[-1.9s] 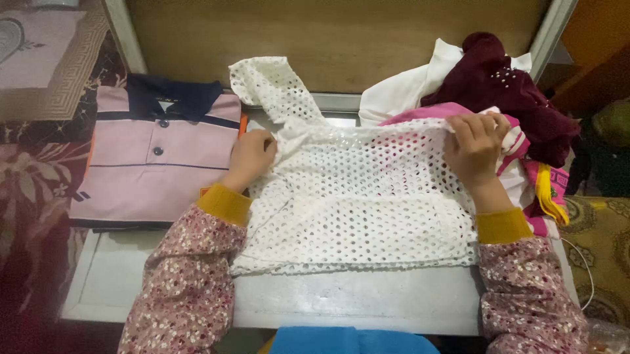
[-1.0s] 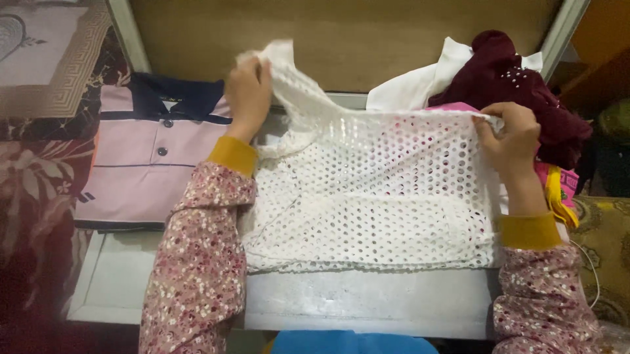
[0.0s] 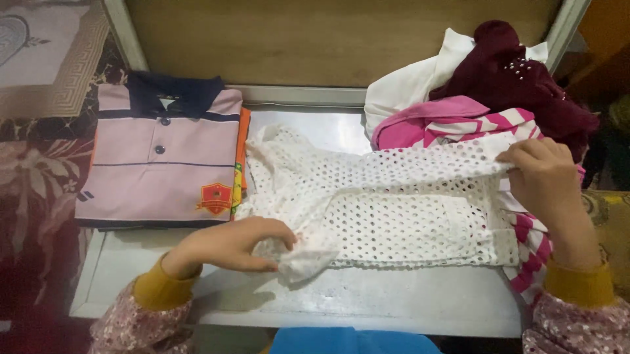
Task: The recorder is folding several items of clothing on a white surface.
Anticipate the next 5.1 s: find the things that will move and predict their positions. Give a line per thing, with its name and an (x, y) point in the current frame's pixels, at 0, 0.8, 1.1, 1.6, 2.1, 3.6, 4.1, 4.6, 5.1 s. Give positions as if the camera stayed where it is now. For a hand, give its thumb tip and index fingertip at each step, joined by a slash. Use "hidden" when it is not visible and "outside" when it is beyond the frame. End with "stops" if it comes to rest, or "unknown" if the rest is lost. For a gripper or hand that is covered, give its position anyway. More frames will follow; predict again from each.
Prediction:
left hand: (279, 269)/(293, 250) (276, 162)/(264, 157) (251, 129)/(248, 134) (261, 155)/(259, 151) (271, 167)/(278, 161) (276, 167)/(276, 164) (276, 153)/(278, 151) (290, 164)/(294, 154) (328, 191)/(326, 189)
right hand: (518, 166)/(501, 162) (504, 136)/(510, 137) (505, 133)/(517, 138) (504, 136)/(514, 138) (373, 244)/(372, 215) (425, 166)/(420, 147) (447, 142)/(461, 133) (458, 140)/(470, 123) (468, 148)/(466, 121)

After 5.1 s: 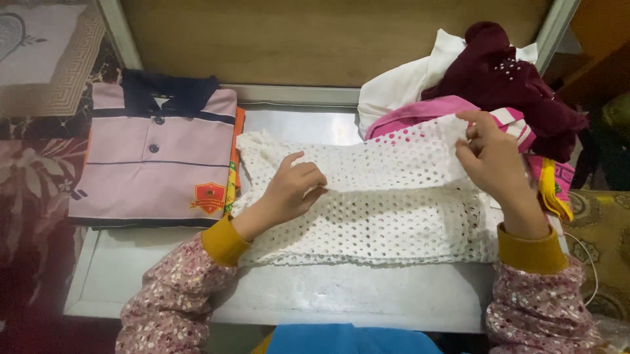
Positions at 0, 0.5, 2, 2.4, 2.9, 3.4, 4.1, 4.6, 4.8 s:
white crochet cardigan: (370, 200) (364, 204) (367, 198) (368, 197) (370, 197) (368, 195) (367, 198) (305, 201) (305, 201)
left hand: (324, 189)/(322, 187) (322, 187)/(297, 148) (442, 283)/(466, 255) (442, 284)/(458, 257) (463, 230)/(458, 236) (464, 240)/(460, 239) (434, 265)/(433, 253) (250, 250)/(245, 200) (264, 248)/(260, 209)
right hand: (462, 145)/(460, 119) (371, 193)/(369, 164) (485, 154)/(491, 145) (487, 153)/(492, 144) (490, 154)/(498, 150) (502, 150)/(505, 144) (471, 125)/(477, 122) (291, 133)/(279, 121) (315, 174)/(306, 160)

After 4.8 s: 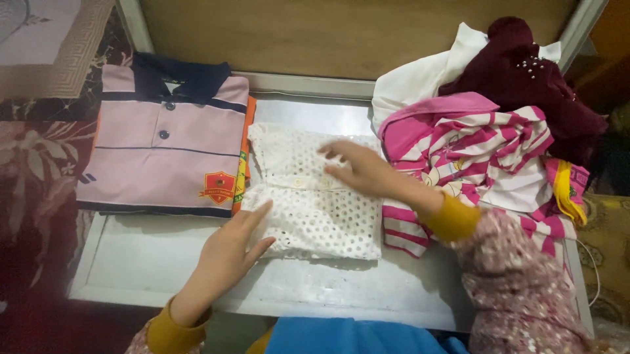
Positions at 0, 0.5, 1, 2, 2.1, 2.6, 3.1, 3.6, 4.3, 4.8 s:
left hand: (272, 240)/(270, 202) (277, 232)/(275, 223) (286, 133)/(285, 131) (329, 183)/(311, 146) (328, 183)/(310, 145) (306, 200)/(301, 168) (293, 241)/(295, 204) (285, 256)/(300, 244) (290, 234)/(281, 243) (312, 242)/(307, 226)
right hand: (326, 169)/(317, 154) (345, 232)/(330, 203) (363, 142)/(363, 135) (337, 195)/(326, 169) (341, 190)/(331, 158) (342, 195)/(335, 154) (352, 264)/(336, 231) (356, 271)/(353, 252) (371, 250)/(374, 255) (360, 259)/(352, 239)

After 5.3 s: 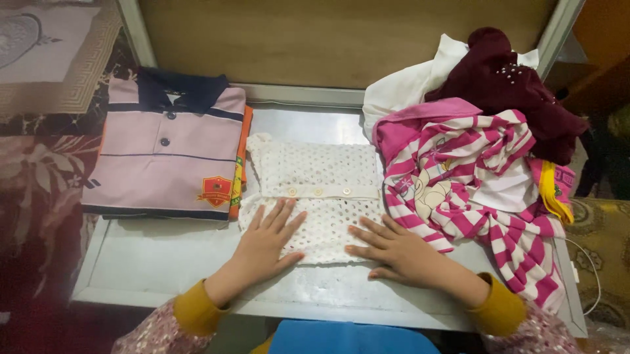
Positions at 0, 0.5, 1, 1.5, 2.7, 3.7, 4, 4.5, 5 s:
white crochet cardigan: (314, 201) (314, 203) (315, 205) (316, 204) (315, 204) (315, 204) (310, 206) (313, 196) (329, 162)
left hand: (307, 254)/(306, 214) (312, 215)/(308, 185) (316, 199)/(314, 169) (316, 198)/(314, 169) (316, 197)/(313, 170) (304, 200)/(299, 168) (309, 237)/(281, 183) (288, 212)/(304, 207) (263, 188)/(309, 172)
right hand: (364, 275)/(345, 250) (347, 235)/(335, 203) (335, 216)/(323, 191) (336, 217)/(324, 191) (336, 216)/(323, 191) (356, 181)/(379, 185) (344, 194)/(357, 174) (338, 209)/(344, 173) (326, 233)/(315, 235)

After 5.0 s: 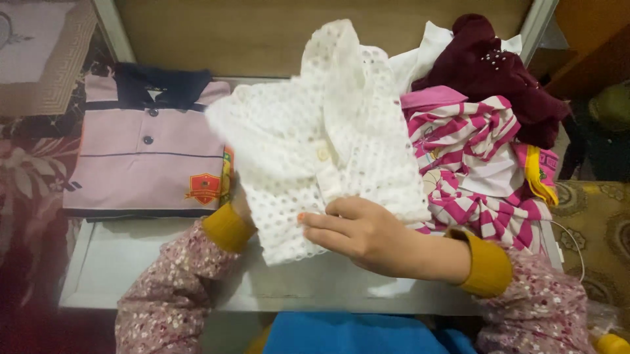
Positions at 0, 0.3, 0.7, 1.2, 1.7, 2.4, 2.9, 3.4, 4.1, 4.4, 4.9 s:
white crochet cardigan: (320, 157) (322, 200) (321, 203) (328, 206) (326, 206) (329, 202) stops
left hand: (253, 187)/(300, 168) (233, 152)/(281, 146) (216, 110)/(235, 106) (297, 154)/(295, 146) (297, 163)/(295, 161) (323, 164)/(320, 145) (344, 149)/(340, 149) (337, 136)/(338, 139) (348, 146)/(343, 131) (335, 133)/(338, 132) (345, 144)/(343, 124)
right hand: (320, 229)/(308, 232) (328, 253)/(314, 252) (336, 248)/(317, 232) (332, 144)/(336, 124) (347, 141)/(351, 140) (363, 125)/(362, 122) (359, 129)/(356, 122) (354, 132)/(350, 126) (371, 132)/(366, 111) (363, 129)/(362, 115) (357, 127)/(352, 113)

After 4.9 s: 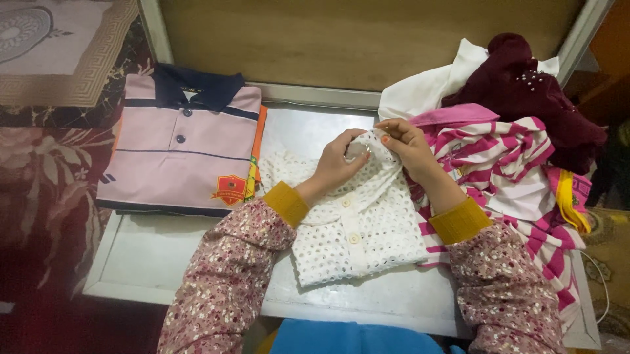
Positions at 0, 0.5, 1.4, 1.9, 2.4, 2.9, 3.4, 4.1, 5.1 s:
left hand: (369, 154)/(369, 134) (354, 139)/(360, 137) (344, 137)/(351, 129) (361, 144)/(366, 148) (377, 212)/(376, 197) (382, 210)/(388, 202) (399, 261)/(395, 212) (394, 297)/(408, 253) (392, 288)/(409, 253)
right hand: (382, 138)/(377, 123) (383, 134)/(382, 126) (385, 153)/(376, 132) (378, 146)/(374, 140) (393, 130)/(395, 120) (385, 138)/(384, 125) (359, 161)/(355, 139) (366, 152)/(365, 126) (364, 155)/(362, 132)

